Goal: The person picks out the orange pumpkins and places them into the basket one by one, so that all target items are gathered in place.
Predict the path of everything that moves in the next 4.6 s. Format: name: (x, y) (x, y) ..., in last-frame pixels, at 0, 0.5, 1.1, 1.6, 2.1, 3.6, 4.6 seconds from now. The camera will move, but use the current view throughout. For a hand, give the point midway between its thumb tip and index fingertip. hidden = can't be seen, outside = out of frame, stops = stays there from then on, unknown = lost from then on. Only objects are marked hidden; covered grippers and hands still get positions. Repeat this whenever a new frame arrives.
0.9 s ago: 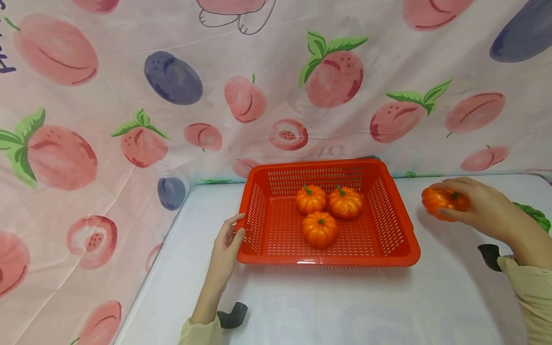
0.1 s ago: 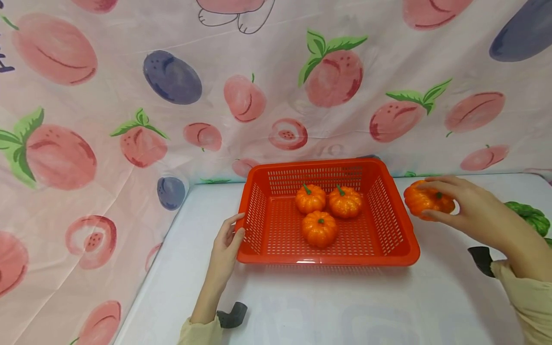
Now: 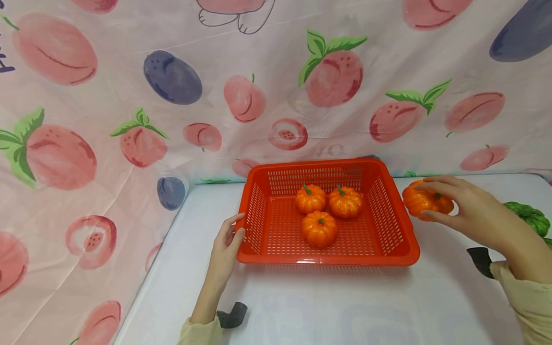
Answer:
orange pumpkin: (427, 200) (424, 198) (410, 197) (392, 197) (378, 199) (355, 214) (349, 219)
right hand: (420, 203) (417, 202) (399, 201) (384, 201) (368, 204) (344, 214) (339, 219)

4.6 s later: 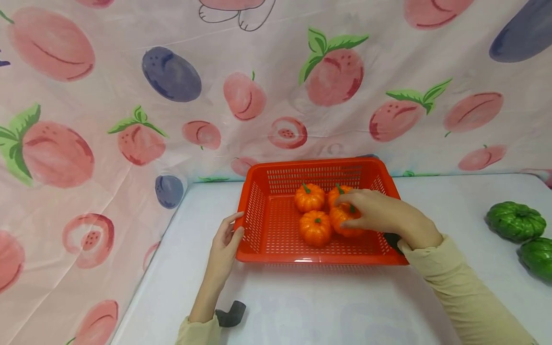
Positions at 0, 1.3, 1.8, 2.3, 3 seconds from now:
orange pumpkin: (348, 218) (349, 224) (350, 226) (352, 233) hidden

